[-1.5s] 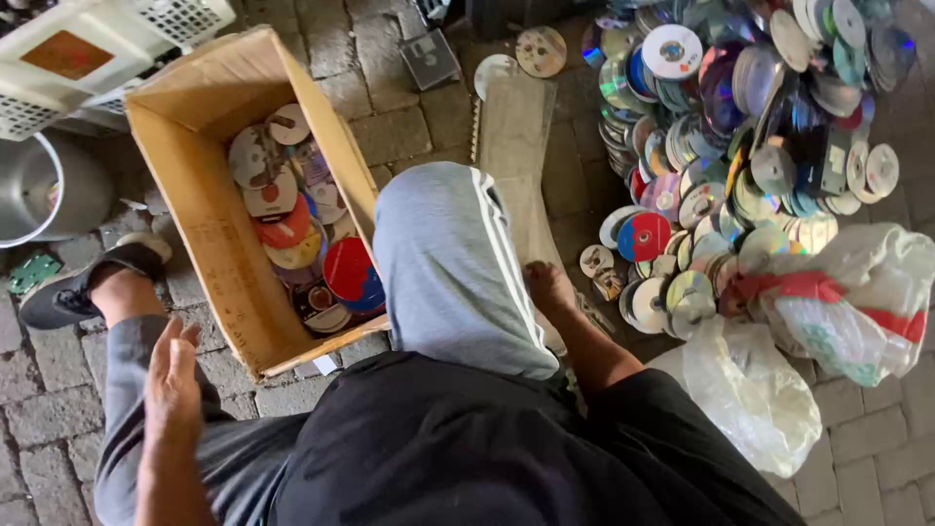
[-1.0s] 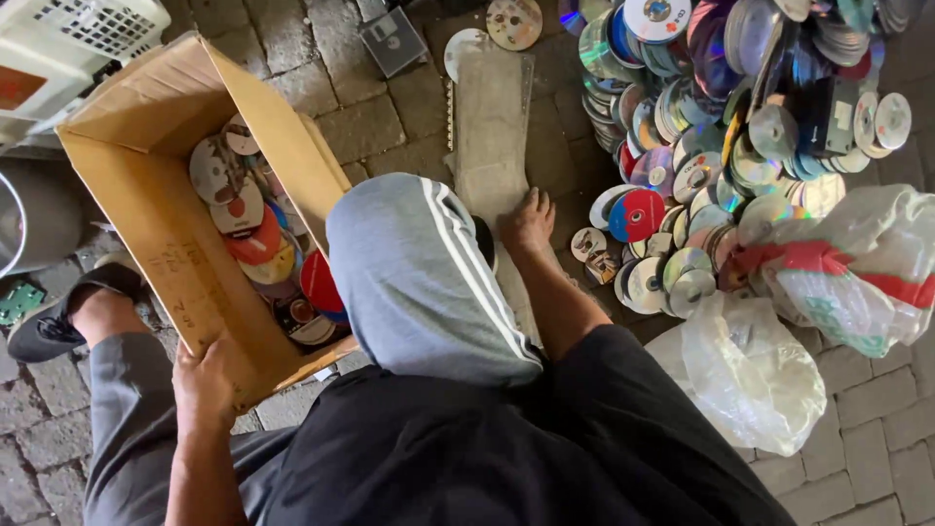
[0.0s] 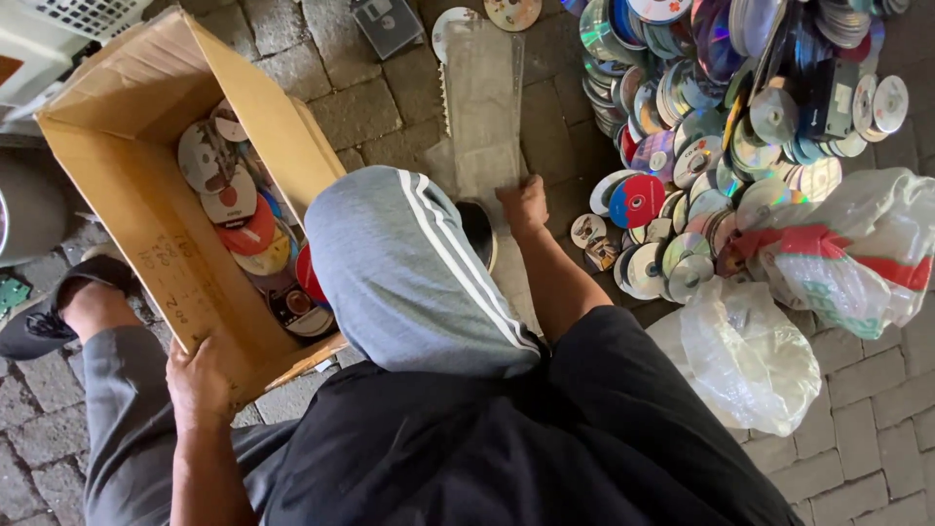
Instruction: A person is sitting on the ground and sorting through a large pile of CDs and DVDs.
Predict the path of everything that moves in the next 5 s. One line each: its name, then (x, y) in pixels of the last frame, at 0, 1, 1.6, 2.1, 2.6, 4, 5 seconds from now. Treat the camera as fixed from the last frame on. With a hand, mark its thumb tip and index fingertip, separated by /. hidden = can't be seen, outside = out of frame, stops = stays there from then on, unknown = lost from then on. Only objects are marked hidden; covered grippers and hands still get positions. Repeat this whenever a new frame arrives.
stack of translucent plastic keyboard membrane sheets: (486, 158) (488, 166) (507, 178) (538, 167) (541, 150) (534, 178) (453, 103)
left hand: (214, 337)/(211, 328) (212, 342)/(212, 328) (210, 346)/(208, 327) (217, 342)/(215, 330) (218, 345)/(214, 332) (452, 95)/(466, 84) (359, 50)/(366, 60)
right hand: (498, 188)/(520, 186) (494, 200)/(527, 201) (535, 199)/(534, 192) (563, 200)/(556, 192) (544, 184)/(556, 169) (581, 232)/(586, 209) (628, 221)/(628, 209)

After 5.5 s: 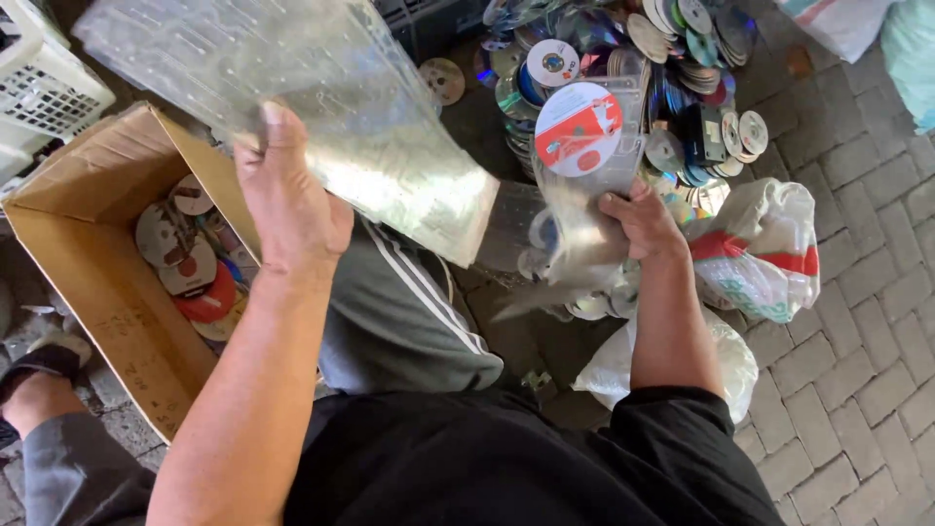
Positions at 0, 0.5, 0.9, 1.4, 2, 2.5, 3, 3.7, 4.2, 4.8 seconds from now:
stack of translucent plastic keyboard membrane sheets: (321, 117) (270, 80) (478, 203) (454, 194) (467, 190) (416, 81) (373, 95) (360, 96) (410, 141) (426, 154)
red and white CD: (579, 130) (686, 66) (445, 81) (430, 128) (296, 122) (242, 262) (237, 295) (267, 343) stops
left hand: (279, 105)/(274, 105) (264, 103)/(273, 139) (417, 164)/(430, 164) (437, 157)/(454, 149) (442, 169)/(448, 175) (303, 243)/(306, 241) (286, 279)/(284, 273) (392, 186)/(383, 167) (405, 154)/(398, 151) (403, 149)/(400, 147)
right hand: (598, 197)/(595, 170) (661, 164)/(678, 119) (495, 136)/(496, 115) (469, 116)/(556, 31) (299, 92)/(280, 73) (187, 248)/(179, 252) (184, 295)/(175, 296) (256, 211)/(232, 202) (466, 175)/(478, 123) (479, 206)/(487, 195)

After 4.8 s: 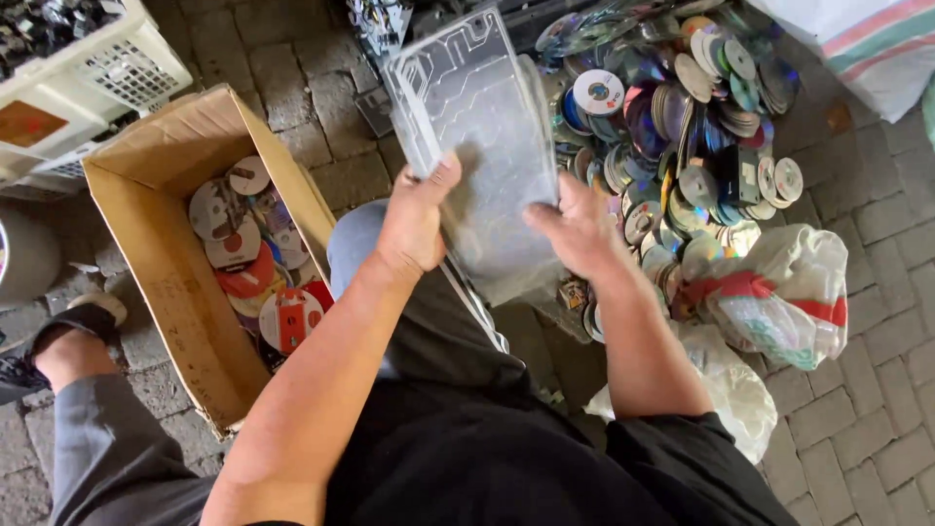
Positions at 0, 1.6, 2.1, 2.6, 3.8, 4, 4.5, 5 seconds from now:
stack of translucent plastic keyboard membrane sheets: (482, 161) hidden hidden (18, 503) (220, 236) (275, 246) (260, 276) (251, 300)
single clear plastic sheet with circuit traces: hidden (523, 284) (536, 137) (378, 262) (367, 112) (351, 103) (396, 137) (359, 164)
right hand: (526, 216)/(534, 206) (544, 279)/(541, 276) (561, 93)/(563, 94) (273, 314)/(230, 324) (352, 182)/(316, 147) (328, 177)/(310, 149) (281, 205)/(307, 195) (410, 113)/(394, 92)

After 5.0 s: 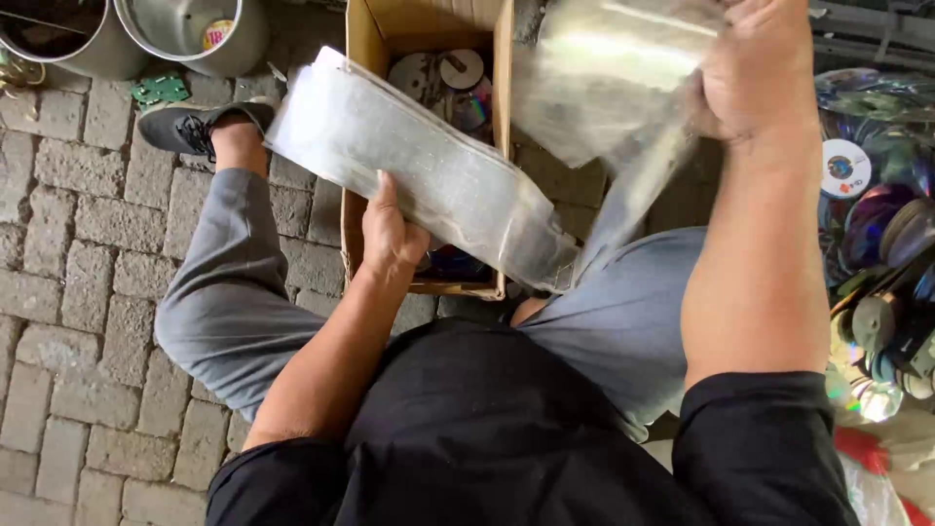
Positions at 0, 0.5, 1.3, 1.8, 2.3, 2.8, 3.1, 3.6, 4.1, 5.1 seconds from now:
stack of translucent plastic keyboard membrane sheets: (424, 172) (413, 161) (415, 160) (403, 166) (408, 166) (417, 170) (414, 154) (404, 146) (404, 186) (418, 177)
single clear plastic sheet with circuit traces: (621, 102) (530, 214) (521, 132) (447, 158) hidden hidden hidden hidden hidden hidden
left hand: (382, 171)/(393, 160) (389, 173)/(402, 165) (393, 171)/(398, 165) (389, 165)/(397, 164) (395, 167)/(400, 173) (387, 163)/(392, 176) (357, 144)/(380, 145) (300, 161)/(278, 153) (317, 203)/(297, 196) (276, 231)/(221, 163)
right hand: (724, 77)/(728, 46) (482, 142)/(473, 133) (530, 94)/(532, 95) (439, 115)/(432, 103) (461, 114)/(456, 115) (429, 167)/(442, 134) (466, 165)/(470, 136) (496, 132)/(503, 133) (454, 174)/(464, 189) (462, 183)/(464, 170)

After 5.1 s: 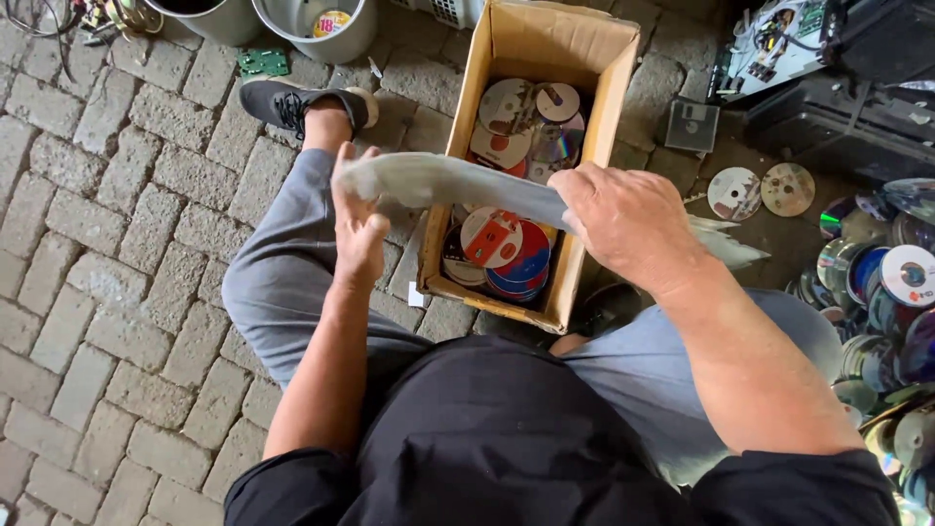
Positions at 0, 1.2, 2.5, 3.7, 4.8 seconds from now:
stack of translucent plastic keyboard membrane sheets: (526, 197) (506, 201) (512, 204) (517, 215) (517, 177)
left hand: (384, 220)/(341, 144) (378, 194)/(360, 173) (379, 206)/(358, 204) (391, 185)/(378, 181) (388, 184)/(370, 174)
right hand: (566, 211)/(574, 200) (541, 216)/(546, 185) (572, 180)/(574, 205) (575, 176)/(569, 163) (591, 179)/(556, 141)

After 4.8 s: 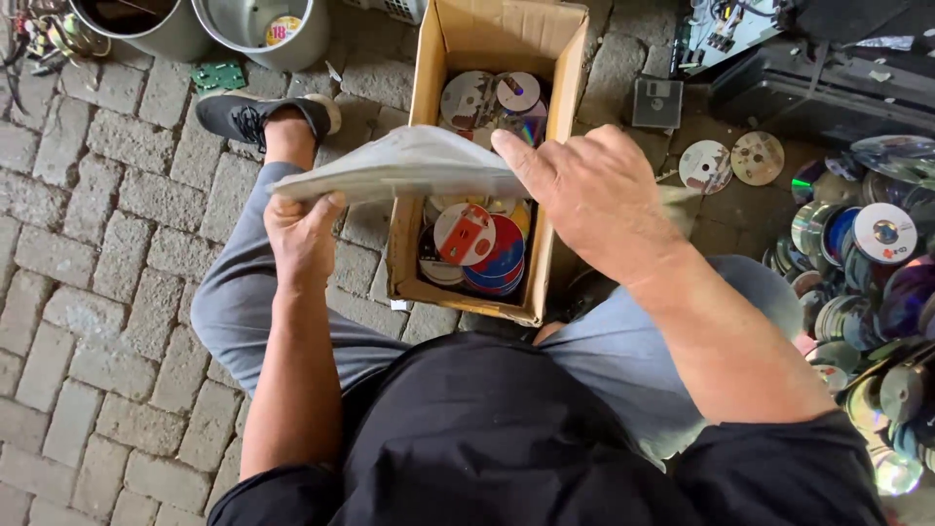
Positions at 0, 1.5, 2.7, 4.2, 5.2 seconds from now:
stack of translucent plastic keyboard membrane sheets: (475, 172) (513, 177) (490, 184) (482, 185) (471, 175)
left hand: (349, 191)/(328, 182) (484, 180)/(466, 167) (483, 192)/(475, 177) (435, 168)/(447, 175) (342, 209)/(236, 160)
right hand: (545, 169)/(504, 133) (680, 169)/(772, 109) (620, 187)/(654, 131) (534, 176)/(533, 164) (503, 172)/(519, 176)

